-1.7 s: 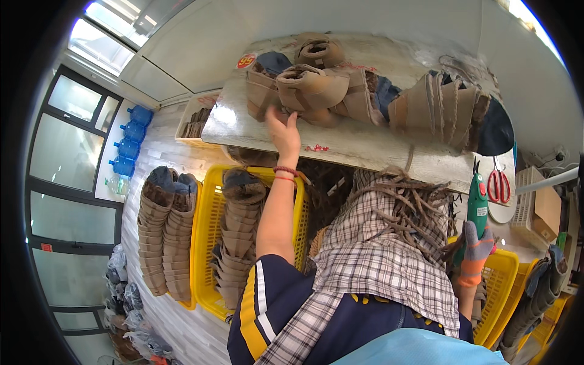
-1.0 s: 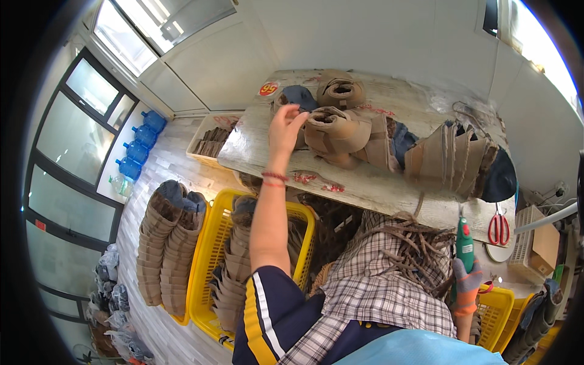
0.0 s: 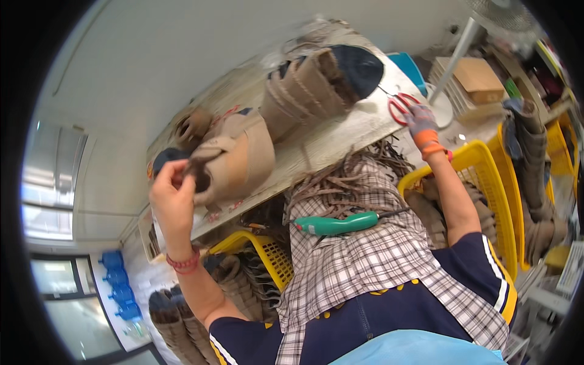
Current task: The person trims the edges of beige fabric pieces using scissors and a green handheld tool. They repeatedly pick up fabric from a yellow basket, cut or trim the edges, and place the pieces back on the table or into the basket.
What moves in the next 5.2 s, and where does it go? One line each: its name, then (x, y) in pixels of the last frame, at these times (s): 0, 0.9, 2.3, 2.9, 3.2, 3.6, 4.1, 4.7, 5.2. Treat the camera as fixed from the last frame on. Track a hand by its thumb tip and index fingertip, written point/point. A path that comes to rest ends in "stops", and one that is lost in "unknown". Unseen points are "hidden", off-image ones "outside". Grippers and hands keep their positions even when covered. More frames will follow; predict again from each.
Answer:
green electric cutter: (336, 224) (336, 224) (336, 224) (336, 224) (336, 224) (336, 224) (336, 224) (334, 182) (337, 183)
red-handled scissors: (400, 104) (377, 168) (393, 155) (400, 168) (400, 169) (403, 102) (398, 102) stops
beige fabric shoe upper: (230, 161) (309, 177) (272, 202) (153, 133) (176, 118) (180, 124) stops
beige fabric shoe upper: (239, 119) (239, 119) (239, 119) (239, 119) (239, 119) (228, 141) (226, 155) (223, 204) (240, 201)
left hand: (190, 174)/(189, 162) (285, 173)/(282, 167) (256, 223)/(254, 210) (141, 149)/(137, 148) (173, 134)/(161, 138) (206, 155)/(205, 160) (204, 167)/(204, 160) (196, 227)/(198, 217) (207, 222)/(213, 211)
right hand: (407, 114)/(410, 105) (386, 189)/(394, 160) (399, 180)/(404, 146) (402, 182)/(406, 169) (400, 179)/(406, 171) (404, 100)/(413, 98) (342, 210)/(347, 196) (345, 191)/(351, 186) (355, 200)/(361, 176)

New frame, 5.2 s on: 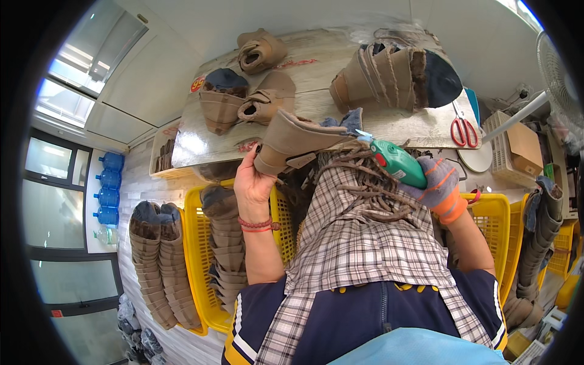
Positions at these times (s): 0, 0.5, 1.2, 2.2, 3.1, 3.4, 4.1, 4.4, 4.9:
green electric cutter: (398, 163) (397, 168) (381, 158) (398, 120) (347, 208) (344, 207) (363, 206) stops
red-handled scissors: (462, 127) (462, 127) (462, 127) (462, 127) (462, 127) (462, 127) (461, 125) (458, 125) (462, 154)
beige fabric shoe upper: (299, 141) (316, 143) (309, 115) (319, 108) (283, 144) (287, 143) (329, 144) (348, 147) (341, 156)
left hand: (253, 148)/(264, 139) (270, 145)/(284, 137) (292, 162)/(285, 130) (333, 178)/(338, 164) (287, 176)/(292, 164) (287, 173)/(289, 162) (309, 173)/(311, 164) (327, 172)/(332, 164) (325, 178)/(335, 169)
right hand: (402, 186)/(417, 168) (399, 192)/(413, 171) (382, 187)/(390, 163) (399, 141)/(401, 140) (356, 225)/(368, 204) (359, 222)/(363, 204) (449, 138)/(451, 131) (461, 128)/(466, 127) (458, 153)/(455, 162)

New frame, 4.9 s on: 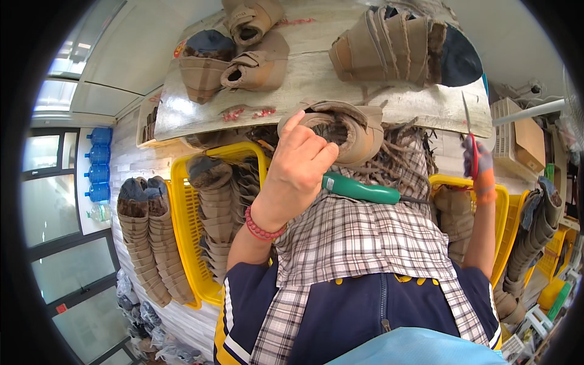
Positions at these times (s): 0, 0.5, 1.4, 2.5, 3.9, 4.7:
green electric cutter: (359, 190) (359, 190) (359, 190) (359, 190) (414, 137) (411, 141)
red-handled scissors: (472, 141) (438, 159) (443, 150) (474, 110) stops
beige fabric shoe upper: (342, 134) (352, 128) (359, 127) (314, 14) (296, 20) (296, 20)
beige fabric shoe upper: hidden hidden hidden hidden (292, 87) (324, 86)
left hand: (322, 158)/(334, 149) (345, 154)/(351, 154) (336, 148)/(349, 144) (322, 45)/(314, 48) (231, 91)/(248, 78) (267, 86)/(287, 72)
right hand: (467, 139)/(462, 147) (427, 159)/(438, 180) (424, 163)/(436, 161) (471, 110)/(480, 105) (406, 153)/(428, 134) (398, 159)/(418, 139)

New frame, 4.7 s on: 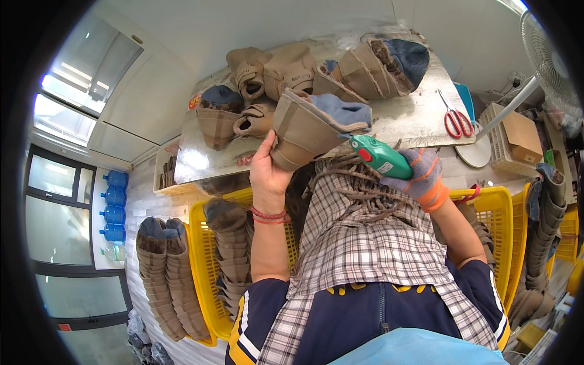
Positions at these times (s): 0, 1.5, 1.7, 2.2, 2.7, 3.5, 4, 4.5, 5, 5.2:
green electric cutter: (381, 157) (429, 110) (427, 138) (360, 212) stops
red-handled scissors: (454, 120) (454, 120) (454, 120) (454, 120) (454, 120) (469, 132) (365, 146) (356, 144) (366, 142) (362, 142)
beige fabric shoe upper: (315, 129) (335, 118) (310, 131) (278, 151) (301, 153) (337, 136) (328, 137) (339, 143) stops
left hand: (269, 133)/(284, 120) (322, 168)/(326, 154) (299, 169)/(306, 155) (275, 168)/(280, 153) (291, 171)/(299, 159) (272, 149)/(281, 138) (277, 158)/(286, 148) (283, 157)/(295, 146) (283, 157)/(295, 147) unknown
right hand: (384, 180)/(398, 159) (433, 119)/(430, 129) (434, 152)/(432, 157) (368, 228)/(380, 209) (408, 173)/(410, 168) (459, 131)/(466, 132) (379, 153)/(379, 132) (370, 142)/(370, 133) (376, 153)/(381, 133) (373, 155)/(376, 135)

